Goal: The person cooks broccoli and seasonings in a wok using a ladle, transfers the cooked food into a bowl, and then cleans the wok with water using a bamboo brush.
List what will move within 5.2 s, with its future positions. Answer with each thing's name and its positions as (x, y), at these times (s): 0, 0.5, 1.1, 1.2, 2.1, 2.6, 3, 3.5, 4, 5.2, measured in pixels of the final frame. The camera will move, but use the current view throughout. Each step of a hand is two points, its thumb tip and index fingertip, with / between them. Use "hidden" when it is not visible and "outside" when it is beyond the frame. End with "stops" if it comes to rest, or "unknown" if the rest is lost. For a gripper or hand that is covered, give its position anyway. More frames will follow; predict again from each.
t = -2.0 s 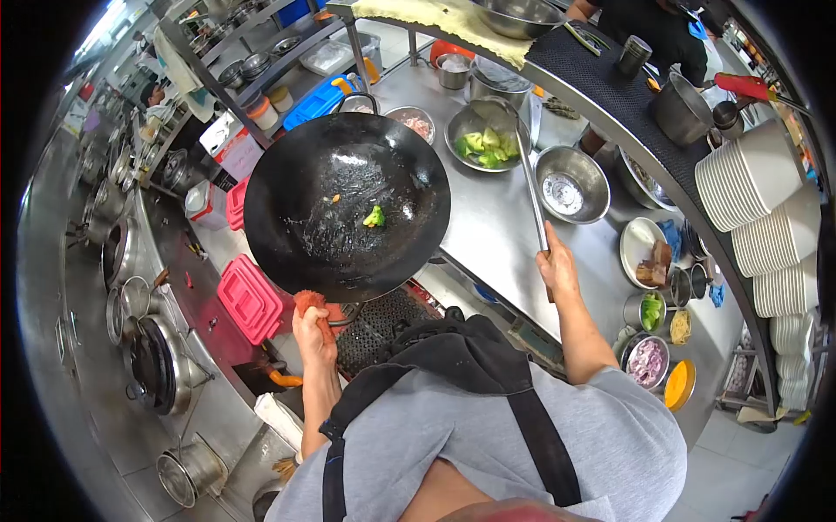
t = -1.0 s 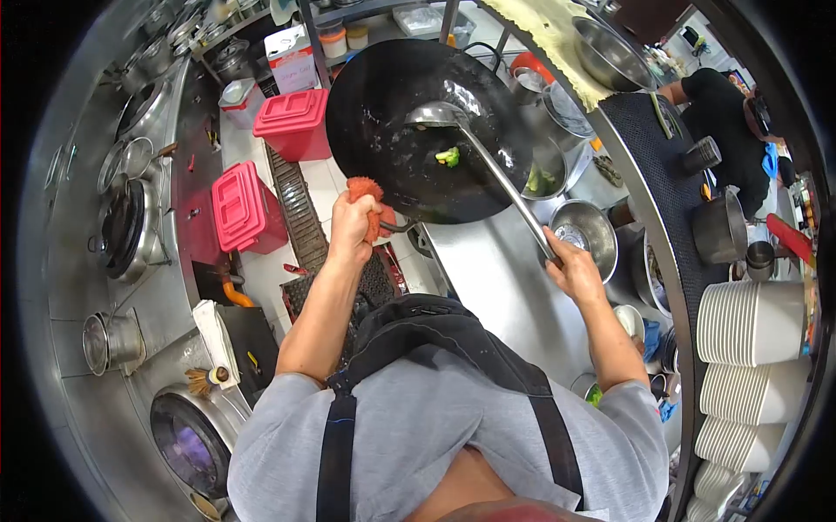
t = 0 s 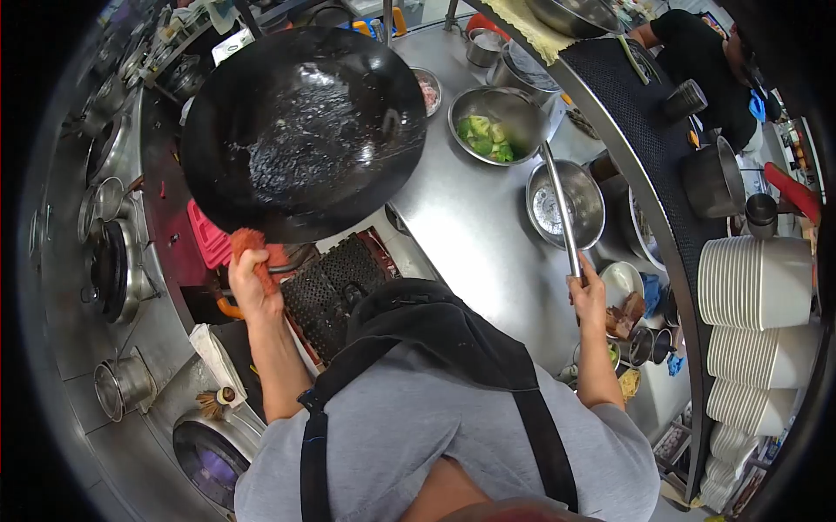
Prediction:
black two-handled wok: (304, 134) (228, 216) (188, 353) (193, 383) (235, 431) stops
long steel ladle with wooden handle: (556, 189) (545, 186) (261, 255) (213, 310) (193, 445) (238, 511) outside (234, 497) (203, 458) (202, 466)
red-orange cloth: (251, 247) (217, 334) (217, 453) (231, 474) (268, 425) (345, 439) (344, 430) stops
left hand: (261, 253)/(254, 235) (216, 333)/(212, 319) (218, 456)/(213, 443) (229, 475)/(224, 463) (262, 425)/(263, 428) (338, 435)/(344, 447) (339, 428)/(347, 436) (341, 428)/(347, 438) stops
right hand: (570, 280)/(579, 254) (544, 275)/(553, 259) (336, 364)/(339, 353) (307, 381)/(305, 370) (214, 398)/(201, 405) (219, 485)/(217, 488) (279, 512)/(277, 510) (225, 479)/(231, 479) (201, 426)/(198, 428) (199, 446)/(195, 444)

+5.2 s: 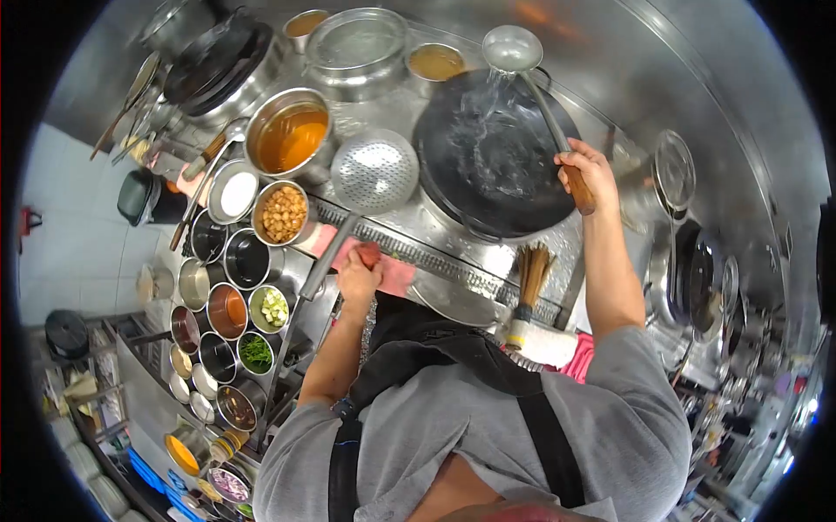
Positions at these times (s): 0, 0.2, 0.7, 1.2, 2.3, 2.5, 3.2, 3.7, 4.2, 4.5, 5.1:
long steel ladle with wooden handle: (545, 111) (595, 171) (544, 254) (532, 228) (493, 184) (503, 162) (485, 194) (512, 208) (543, 219) (584, 232) (570, 230)
bamboo wok brush: (529, 290) (529, 290) (529, 290) (543, 290) (532, 157) (524, 158) (556, 149) (551, 173) (533, 178) (540, 155) (556, 147)
left hand: (376, 263)/(354, 248) (385, 269)/(354, 251) (532, 283)/(533, 279) (456, 252)/(447, 244) (417, 201)/(406, 198) (428, 181)/(423, 173) (391, 263)/(388, 267) (439, 271)/(429, 272) (450, 253)/(468, 258) (465, 246)/(495, 267) (459, 257)/(479, 269)
right hand: (564, 154)/(564, 139) (599, 217)/(597, 200) (555, 283)/(551, 271) (543, 320)/(549, 305) (566, 181)/(563, 161) (564, 191)/(562, 174) (585, 206)/(591, 177) (583, 231)/(580, 199) (570, 216)/(566, 190) (577, 204)/(575, 175) (575, 195)/(579, 173)

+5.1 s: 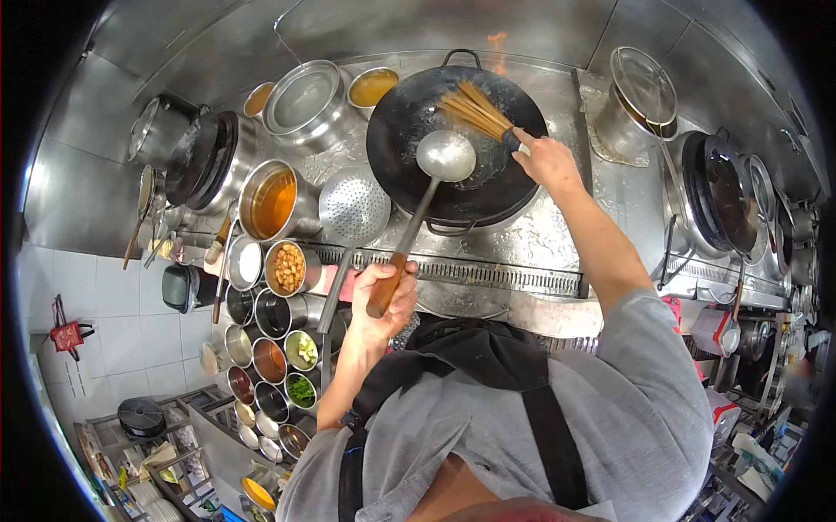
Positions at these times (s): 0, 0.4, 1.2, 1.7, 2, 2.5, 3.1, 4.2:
long steel ladle with wooden handle: (422, 209) (433, 206) (412, 215) (410, 206) (468, 169) (553, 210) (573, 228) (573, 228)
red-orange cloth: (369, 286) (369, 286) (369, 286) (369, 286) (369, 286) (369, 286) (369, 286) (368, 254)
bamboo wok brush: (487, 119) (524, 133) (484, 140) (534, 133) (541, 190) (627, 276) (487, 192) (486, 152)
left hand: (385, 265)/(411, 269) (412, 289)/(413, 281) (370, 295)/(384, 294) (403, 303)/(399, 305) (449, 276)/(449, 278) (544, 268)/(534, 262) (471, 274)/(469, 259) (375, 248)/(380, 240)
right hand: (518, 158)/(515, 133) (564, 168)/(560, 143) (518, 150)/(512, 128) (567, 167)/(570, 144) (575, 225)/(576, 204) (623, 326)/(635, 308) (540, 199)/(532, 174) (523, 142)/(513, 127)

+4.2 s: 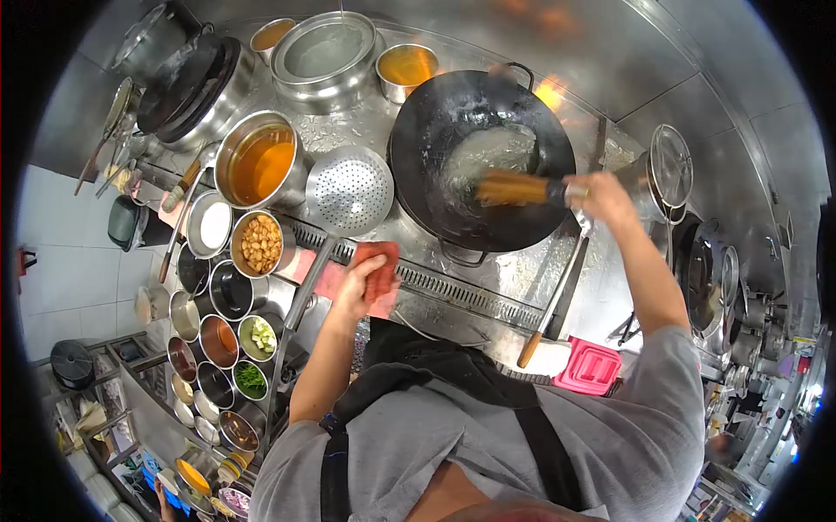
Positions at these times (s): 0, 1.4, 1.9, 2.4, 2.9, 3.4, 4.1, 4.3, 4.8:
black two-handled wok: (482, 161) (485, 158) (479, 166) (454, 165) (450, 142) (482, 155) (472, 155) (460, 154) (453, 153)
red-orange cloth: (376, 266) (440, 243) (434, 254) (396, 266) (366, 233) (393, 256) (388, 260) (383, 257) (414, 256)
bamboo wok brush: (529, 192) (471, 119) (607, 206) (520, 288) (503, 280) (511, 283) (509, 287) (513, 287) (579, 279)
left hand: (383, 261)/(388, 250) (448, 244)/(448, 230) (441, 252)/(445, 241) (398, 265)/(403, 247) (374, 230)/(377, 198) (390, 263)/(383, 220) (387, 260)/(377, 223) (384, 257)/(372, 222) (419, 249)/(418, 233)
right hand: (571, 198)/(565, 178) (495, 160)/(502, 139) (633, 263)/(640, 247) (555, 342)/(561, 320) (536, 337)/(543, 313) (546, 341)/(550, 316) (548, 338)/(552, 315) (551, 339)/(555, 317) (575, 336)/(590, 320)

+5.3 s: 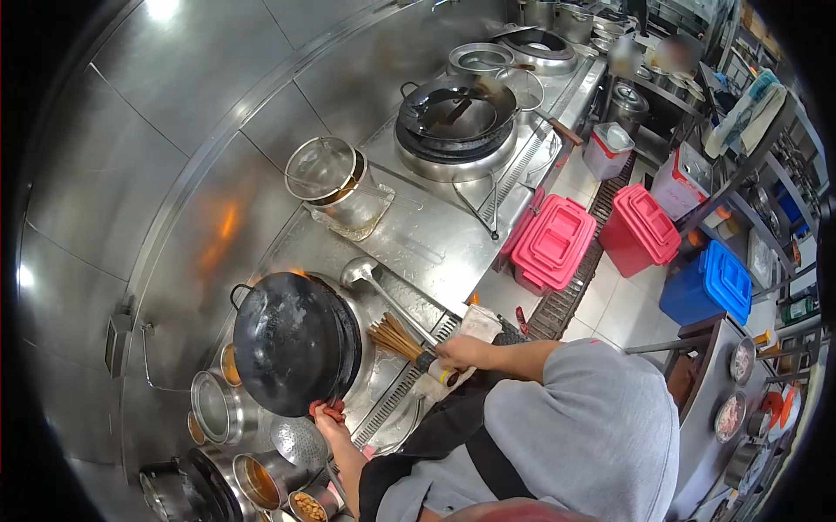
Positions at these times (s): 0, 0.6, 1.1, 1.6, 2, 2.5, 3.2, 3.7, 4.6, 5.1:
long steel ladle with wooden handle: (398, 307) (395, 307) (402, 286) (307, 288) (256, 352) (224, 407) (258, 345) (321, 305) (294, 398) (211, 435)
red-orange cloth: (327, 411) (332, 408) (333, 407) (350, 460) (348, 473) (352, 468) (348, 473) (351, 474) stops
left hand: (323, 406)/(319, 403) (324, 401)/(322, 399) (321, 403)/(324, 402) (333, 455)/(324, 454) (351, 469)/(335, 470) (354, 471)/(345, 471) (353, 470)/(336, 474) (342, 459)/(318, 463) (325, 444)/(318, 435) (226, 446)/(227, 449)
right hand: (441, 365)/(445, 358) (445, 357)/(431, 337) (451, 330)/(453, 319) (376, 361)/(379, 346) (274, 402)/(270, 390) (225, 432)/(227, 431) (252, 382)/(255, 377) (354, 340)/(351, 330) (357, 391)/(359, 384) (573, 400)/(578, 397)

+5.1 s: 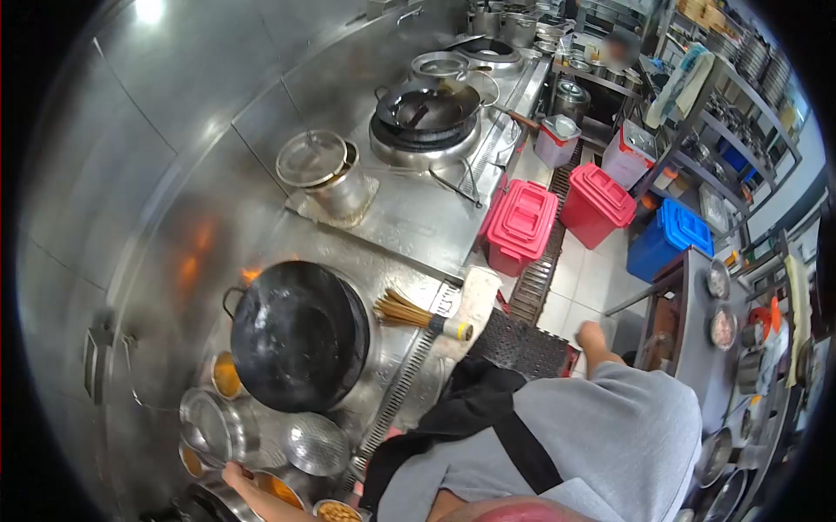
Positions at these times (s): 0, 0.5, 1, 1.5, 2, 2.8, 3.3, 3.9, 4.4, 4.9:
long steel ladle with wooden handle: (213, 455) (197, 429) (204, 436) (183, 404) (194, 375) (222, 456) (217, 438) (294, 388) (340, 289) (382, 284)
bamboo wok brush: (421, 317) (421, 317) (421, 317) (421, 317) (415, 316) (434, 296) (443, 299) (396, 287) (445, 265) (448, 287)
left hand: (234, 461)/(236, 465) (177, 424)/(178, 430) (211, 445)/(216, 451) (169, 405)/(170, 413) (240, 417)/(224, 412) (242, 459)/(243, 458) (222, 461)/(224, 456) (322, 428)/(319, 419) (373, 333)/(353, 324) (421, 323)/(399, 319)
right hand: (581, 335)/(583, 333) (526, 333)/(527, 330) (559, 336)/(562, 336) (530, 313)/(531, 311) (451, 329)/(440, 309) (468, 304)/(457, 288) (481, 306)/(466, 293) (430, 293)/(412, 278) (488, 266)/(474, 248) (483, 278)/(469, 265)

